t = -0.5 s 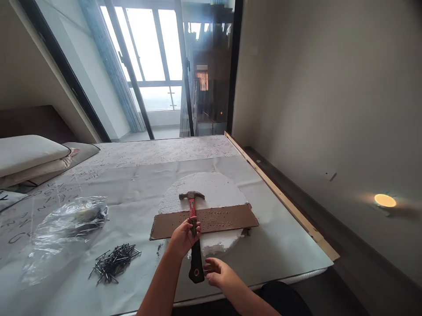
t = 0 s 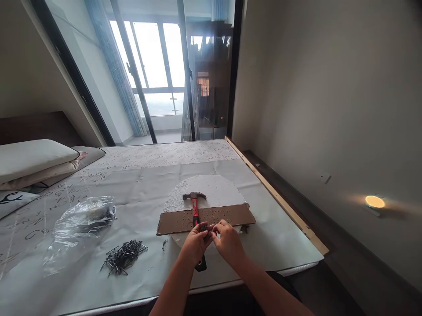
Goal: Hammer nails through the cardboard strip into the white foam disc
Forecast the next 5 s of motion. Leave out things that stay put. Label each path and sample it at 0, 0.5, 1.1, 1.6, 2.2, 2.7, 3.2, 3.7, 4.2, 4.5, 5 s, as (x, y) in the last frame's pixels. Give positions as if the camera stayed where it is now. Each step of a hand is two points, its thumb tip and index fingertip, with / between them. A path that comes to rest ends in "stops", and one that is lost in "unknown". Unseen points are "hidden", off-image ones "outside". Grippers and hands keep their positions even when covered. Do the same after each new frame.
red and black claw hammer: (196, 221) (196, 221) (196, 221) (196, 221) (196, 221) (196, 221) (200, 219) (238, 200) (256, 217) (253, 220) (252, 221)
small bunch of nails: (207, 229) (205, 241) (164, 245) (162, 248) (162, 255) stops
dark steel nail: hidden hidden (215, 247) (214, 249) (205, 250) (192, 252) (185, 250) (210, 219) (223, 214) stops
left hand: (209, 233)/(206, 225) (218, 247)/(215, 239) (166, 250)/(171, 247) (165, 253)/(168, 252) (212, 252)/(213, 258) (197, 253)/(195, 253) (186, 252)/(187, 249) (211, 218)/(211, 218) (222, 211)/(224, 212) stops
right hand: (215, 234)/(211, 235) (212, 242)/(210, 245) (216, 239)/(217, 239) (212, 243)/(214, 244) (204, 252)/(206, 253) (203, 255)/(207, 256) (196, 218)/(198, 221) (238, 213)/(238, 211) (257, 224)/(255, 223) (256, 228)/(253, 226) (254, 228)/(251, 226)

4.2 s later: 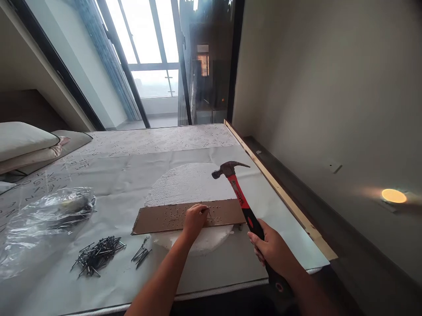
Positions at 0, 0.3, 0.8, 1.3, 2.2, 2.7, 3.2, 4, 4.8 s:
red and black claw hammer: (249, 216) (246, 219) (243, 220) (240, 236) (244, 234) (239, 247) (238, 248) (246, 239) (244, 244)
dark steel nail: (209, 212) (206, 211) (207, 211) (204, 213) (201, 217) hidden hidden hidden hidden
left hand: (208, 209)/(211, 210) (205, 210)/(208, 210) (206, 210)/(209, 211) (206, 213)/(209, 213) (193, 215)/(200, 204) (166, 234)/(175, 228) (134, 256)/(136, 262) (203, 215)/(205, 214) (208, 210)/(211, 210)
right hand: (248, 233)/(246, 229) (246, 237)/(243, 232) (244, 237)/(241, 232) (252, 263)/(246, 253) (249, 264)/(245, 252) (250, 274)/(246, 267) (246, 277)/(243, 268) (244, 261)/(247, 263) (245, 268)/(244, 260)

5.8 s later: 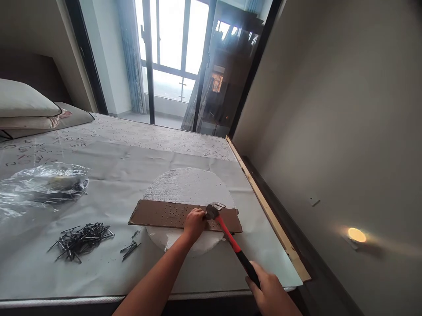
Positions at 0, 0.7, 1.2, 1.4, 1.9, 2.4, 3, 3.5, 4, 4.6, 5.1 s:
red and black claw hammer: (237, 250) (235, 248) (236, 255) (235, 255) (236, 255) (245, 252) (242, 251) (243, 253) (244, 250) (251, 241) (234, 250)
dark steel nail: hidden hidden hidden hidden hidden (189, 221) (210, 213) (212, 215) (211, 217) (211, 217) (200, 221)
left hand: (206, 215)/(208, 220) (189, 208)/(194, 198) (134, 238)/(140, 231) (122, 254)/(126, 253) (127, 247)/(129, 249) (189, 222)/(190, 222) (210, 211)/(213, 212) (212, 213)/(214, 214) (211, 215)/(213, 216) (209, 217)/(211, 220) (194, 208)/(201, 199)
right hand: (246, 274)/(241, 265) (243, 272)/(239, 269) (240, 280)/(236, 272) (239, 282)/(235, 276) (237, 281)/(234, 279) (240, 274)/(240, 279) (242, 272)/(238, 271) (242, 276)/(239, 270) (246, 272)/(242, 264) (253, 268)/(251, 258) (244, 276)/(239, 270)

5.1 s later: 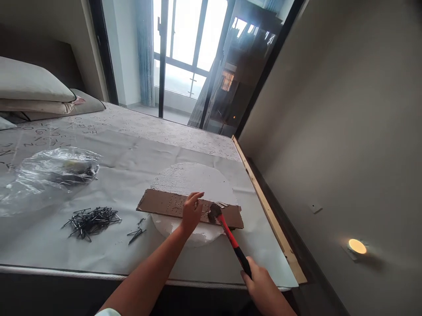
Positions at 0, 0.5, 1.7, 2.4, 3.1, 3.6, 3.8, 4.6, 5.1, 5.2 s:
red and black claw hammer: (236, 247) (239, 256) (245, 251) (249, 249) (251, 245) (254, 239) (243, 244) (243, 248) (238, 248) (238, 248)
dark steel nail: hidden hidden (176, 220) (217, 208) (219, 212) (217, 214) (215, 214) hidden hidden hidden
left hand: (201, 203)/(207, 195) (132, 239)/(136, 239) (176, 221)/(177, 221) (217, 207)/(219, 208) (218, 210)/(220, 211) (217, 211)/(219, 213) (216, 212)/(218, 214) (173, 205)/(178, 199) (134, 237)/(135, 239) (137, 235)/(138, 238)
right hand: (245, 272)/(240, 267) (236, 280)/(237, 285) (242, 271)/(240, 273) (246, 269)/(243, 270) (253, 266)/(250, 260) (257, 261)/(254, 255) (251, 265)/(246, 261) (243, 267)/(240, 268) (236, 269)/(234, 273) (236, 270)/(234, 273)

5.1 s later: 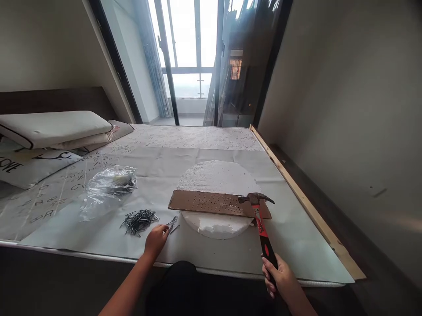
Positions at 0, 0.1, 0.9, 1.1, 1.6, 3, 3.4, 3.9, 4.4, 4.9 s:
red and black claw hammer: (263, 236) (263, 236) (269, 233) (271, 232) (274, 233) (271, 233) (273, 235) (276, 232) (285, 224) (268, 236)
dark steel nail: hidden hidden (176, 214) (194, 222) (240, 197) (242, 199) (243, 203) (242, 203) (242, 205) hidden
left hand: (169, 230)/(171, 232) (171, 229)/(172, 231) (174, 218)/(175, 221) (192, 224)/(195, 225) (240, 197)/(243, 197) (242, 198)/(244, 200) (243, 201)/(245, 202) (243, 201)/(245, 203) (241, 203)/(244, 204) (218, 199)/(225, 195)
right hand: (263, 257)/(263, 260) (262, 257)/(263, 261) (267, 251)/(266, 253) (269, 251)/(268, 253) (273, 251)/(271, 254) (269, 248)/(267, 251) (273, 254)/(271, 249) (284, 251)/(279, 245) (288, 245)/(285, 243) (276, 259)/(272, 253)

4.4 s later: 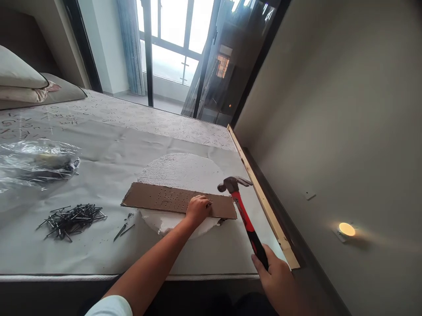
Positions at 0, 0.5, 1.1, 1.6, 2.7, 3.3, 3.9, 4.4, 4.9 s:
red and black claw hammer: (251, 231) (232, 242) (235, 248) (235, 245) (242, 240) (241, 242) (250, 231) (239, 235) (237, 241)
dark steel nail: hidden hidden hidden (115, 226) (214, 203) (214, 206) (212, 207) (211, 209) hidden
left hand: (209, 206)/(212, 207) (185, 203)/(195, 198) (117, 237)/(117, 237) (114, 231)/(115, 233) (213, 201)/(215, 202) (213, 203)/(214, 203) (212, 205)/(214, 205) (204, 199)/(209, 194) (125, 227)/(130, 222)
right hand: (253, 254)/(249, 250) (237, 267)/(234, 260) (231, 271)/(234, 274) (232, 268)/(233, 270) (238, 261)/(237, 263) (239, 264)/(238, 256) (251, 255)/(247, 246) (244, 259)/(240, 250) (233, 265)/(231, 265)

